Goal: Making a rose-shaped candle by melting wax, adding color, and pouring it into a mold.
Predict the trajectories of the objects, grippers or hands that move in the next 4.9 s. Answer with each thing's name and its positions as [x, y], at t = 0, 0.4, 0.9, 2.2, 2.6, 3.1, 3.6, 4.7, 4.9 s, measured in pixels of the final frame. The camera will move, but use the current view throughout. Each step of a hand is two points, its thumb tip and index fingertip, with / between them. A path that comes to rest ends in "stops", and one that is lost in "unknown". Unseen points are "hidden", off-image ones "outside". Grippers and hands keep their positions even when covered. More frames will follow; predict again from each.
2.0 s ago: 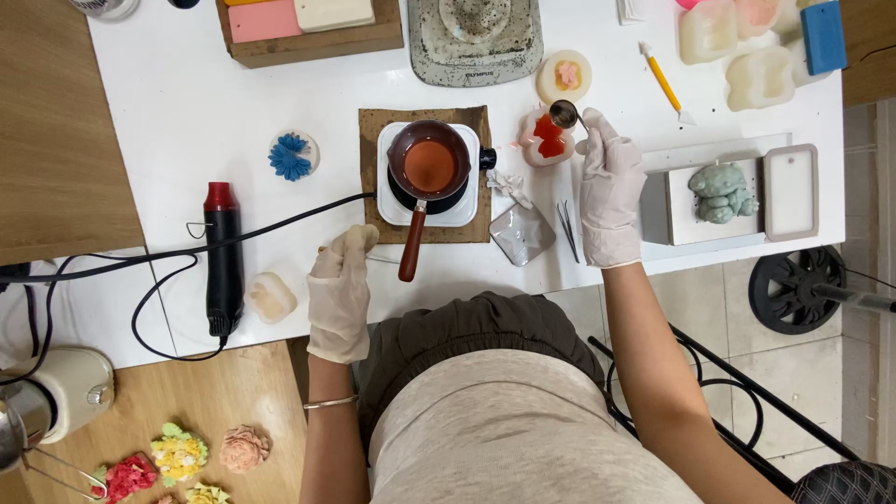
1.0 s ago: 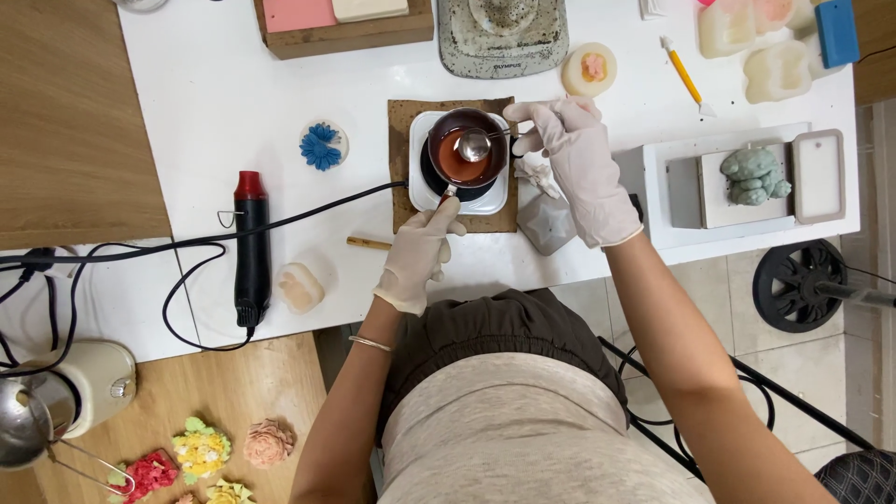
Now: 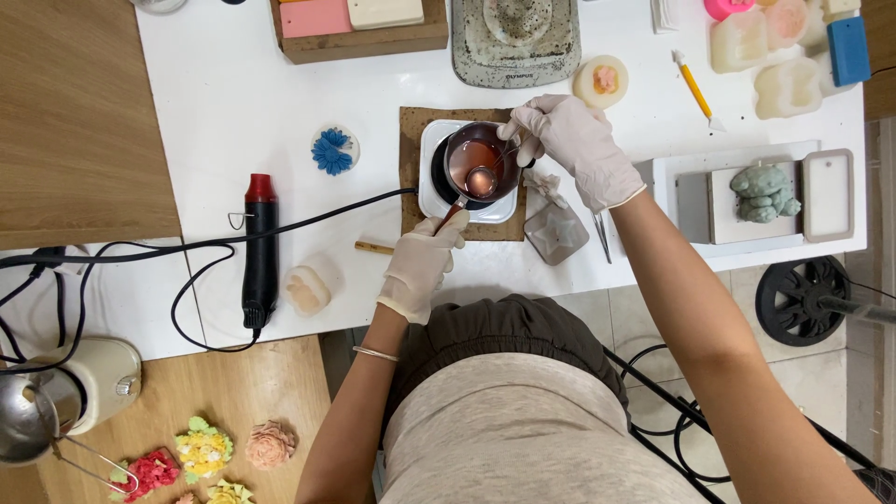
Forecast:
metal measuring spoon: [483, 179] [490, 169] [563, 120] [588, 124] [589, 102] [474, 151] [477, 164] [573, 98] [595, 101]
left hand: [464, 216]/[464, 241] [462, 216]/[462, 239] [457, 211]/[455, 242] [453, 204]/[456, 233] stops
right hand: [516, 109]/[509, 138] [542, 92]/[536, 112] [645, 46]/[624, 74] [595, 129]/[598, 119] [674, 79]/[645, 83] [510, 110]/[502, 121] [501, 104]/[493, 123] [652, 23]/[633, 51] [670, 30]/[656, 48]

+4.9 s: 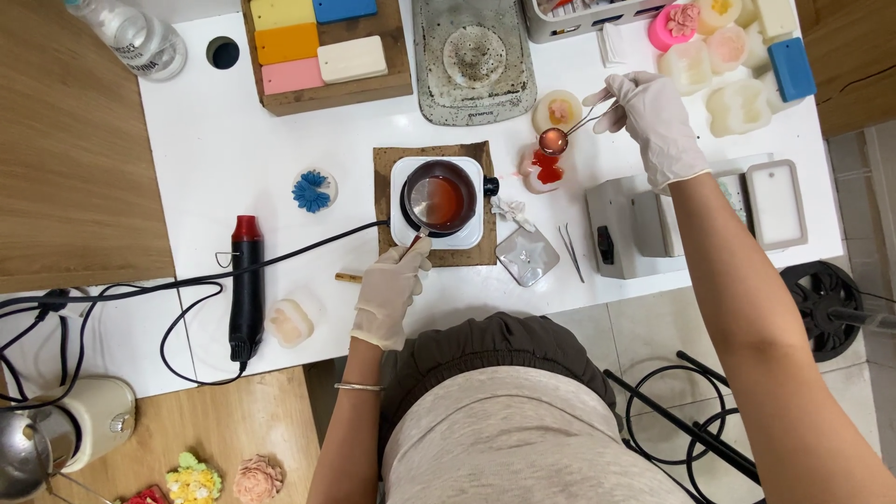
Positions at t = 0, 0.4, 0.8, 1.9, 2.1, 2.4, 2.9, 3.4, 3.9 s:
metal measuring spoon: [557, 140] [556, 153] [554, 145] [449, 192] [451, 201] [454, 207] [458, 202] [518, 159] [557, 155]
left hand: [426, 242]/[428, 267] [423, 245]/[427, 267] [422, 244]/[422, 268] [424, 265]/[435, 251] [428, 255]/[431, 256] [418, 272]/[434, 248] [432, 249]/[428, 273] [420, 271]/[436, 249] [422, 272]/[436, 252]
right hand: [614, 75]/[605, 90] [577, 108]/[578, 122] [560, 137]/[565, 134] [463, 155]/[459, 160] [464, 152]/[461, 163] [475, 150]/[473, 165] [492, 132]/[487, 156] [570, 91]/[562, 118] [584, 106]/[581, 123]

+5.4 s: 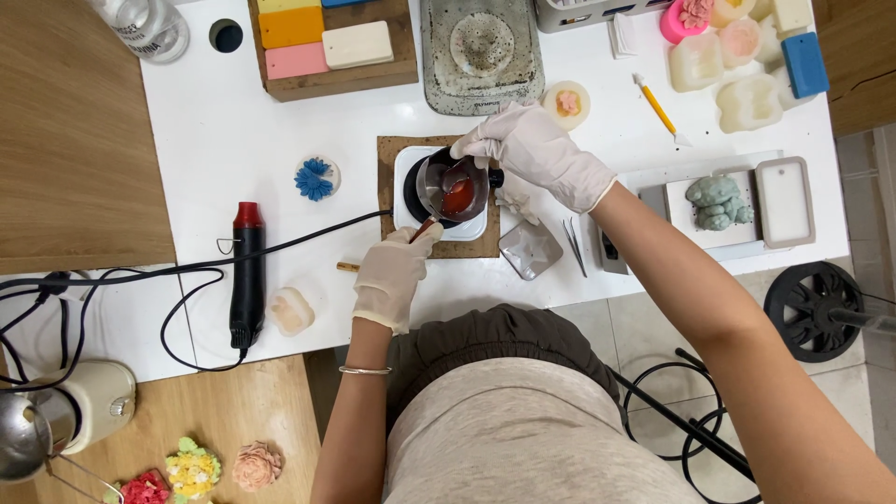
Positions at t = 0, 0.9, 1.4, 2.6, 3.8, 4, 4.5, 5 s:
metal measuring spoon: [454, 178] [458, 192] [497, 156] [566, 141] [471, 175] [470, 177] [468, 184] [467, 189]
left hand: [412, 281]/[435, 228] [419, 253]/[435, 228] [418, 253]/[439, 228] [411, 255]/[435, 225] [438, 239]/[435, 233] [445, 224]/[431, 251] [444, 234]/[437, 230] [451, 227]/[433, 241]
right hand: [466, 155]/[462, 150] [485, 120]/[476, 147] [543, 81]/[532, 108] [576, 94]/[585, 110] [487, 145]/[492, 150] [479, 151]/[487, 154] [493, 145]/[496, 153] [501, 136]/[497, 152]

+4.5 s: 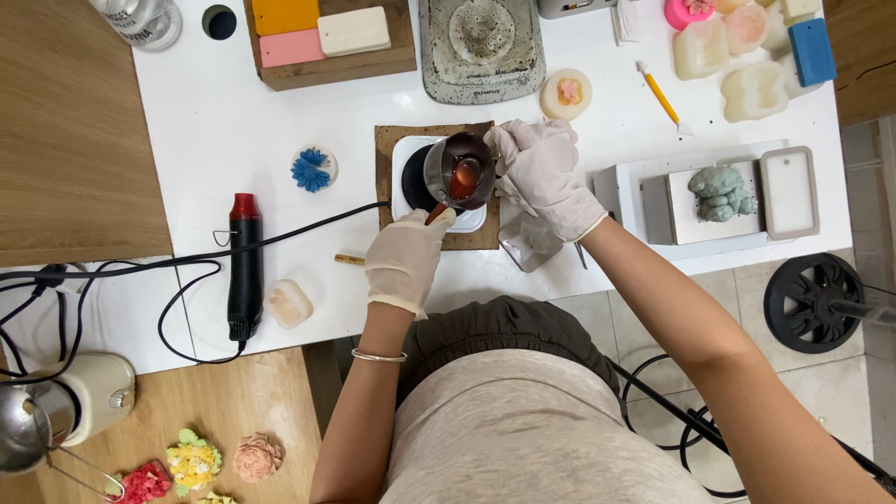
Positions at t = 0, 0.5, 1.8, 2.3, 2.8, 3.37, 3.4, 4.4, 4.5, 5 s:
metal measuring spoon: [468, 175] [467, 180] [564, 126] [571, 144] [538, 153] [486, 168] [483, 168] [468, 182] [468, 183] [500, 155]
left hand: [444, 227]/[437, 222] [451, 219]/[433, 234] [450, 222]/[435, 230] [452, 220]/[431, 235] stops
right hand: [494, 135]/[497, 143] [501, 125]/[497, 142] [629, 61]/[617, 77] [597, 118]/[606, 90] [580, 95]/[585, 109] [524, 153]/[518, 149] [519, 157]/[513, 151] [520, 144]/[504, 157] [521, 145]/[504, 160] [577, 114]/[558, 130]

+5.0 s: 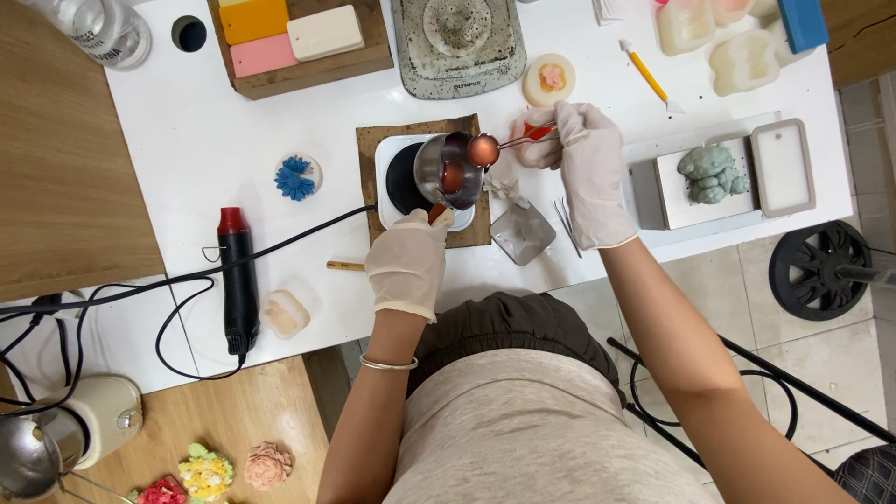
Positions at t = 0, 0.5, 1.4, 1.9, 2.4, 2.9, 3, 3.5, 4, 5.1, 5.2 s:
metal measuring spoon: [487, 150] [553, 114] [560, 115] [553, 116] [467, 170] [454, 177] [454, 181] [455, 183] [527, 132] [565, 108] [565, 106]
right hand: [563, 103]/[545, 120] [638, 67]/[614, 88] [585, 93]/[583, 95] [566, 132]/[567, 108] [497, 169]/[494, 152] [489, 161]/[486, 162] [495, 157]/[487, 163] [513, 155]/[494, 159] [607, 106]/[584, 119] [581, 134]/[585, 106] [581, 137]/[584, 106]

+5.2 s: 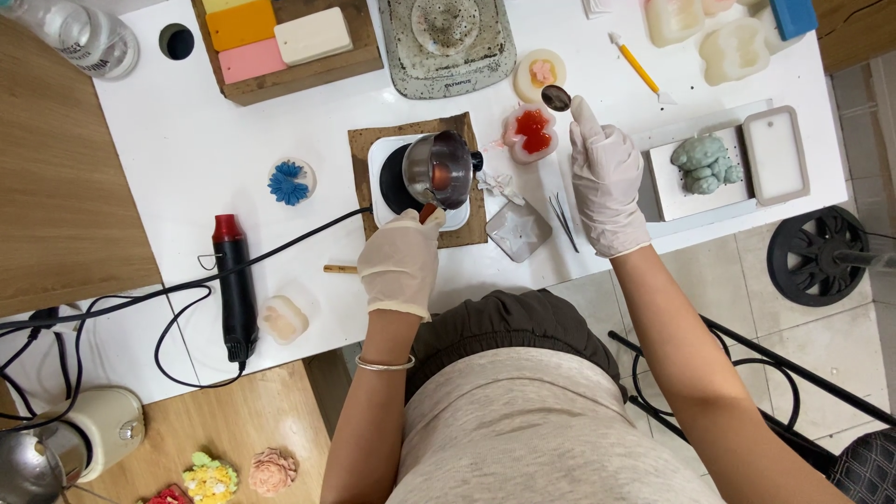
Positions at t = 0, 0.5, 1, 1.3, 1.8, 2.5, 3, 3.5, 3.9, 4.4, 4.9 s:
metal measuring spoon: [557, 99] [493, 151] [453, 162] [452, 178] [458, 166] [553, 120] [554, 110] [545, 118] [456, 162] [452, 170] [449, 181]
right hand: [574, 130]/[576, 99] [548, 145]/[537, 138] [479, 167]/[475, 159] [495, 156]/[486, 165] [526, 140]/[505, 149] [591, 112]/[582, 113] [577, 129]/[577, 103] [566, 143]/[567, 117] [492, 181]/[484, 156] [477, 165]/[478, 168] [500, 161]/[486, 171]

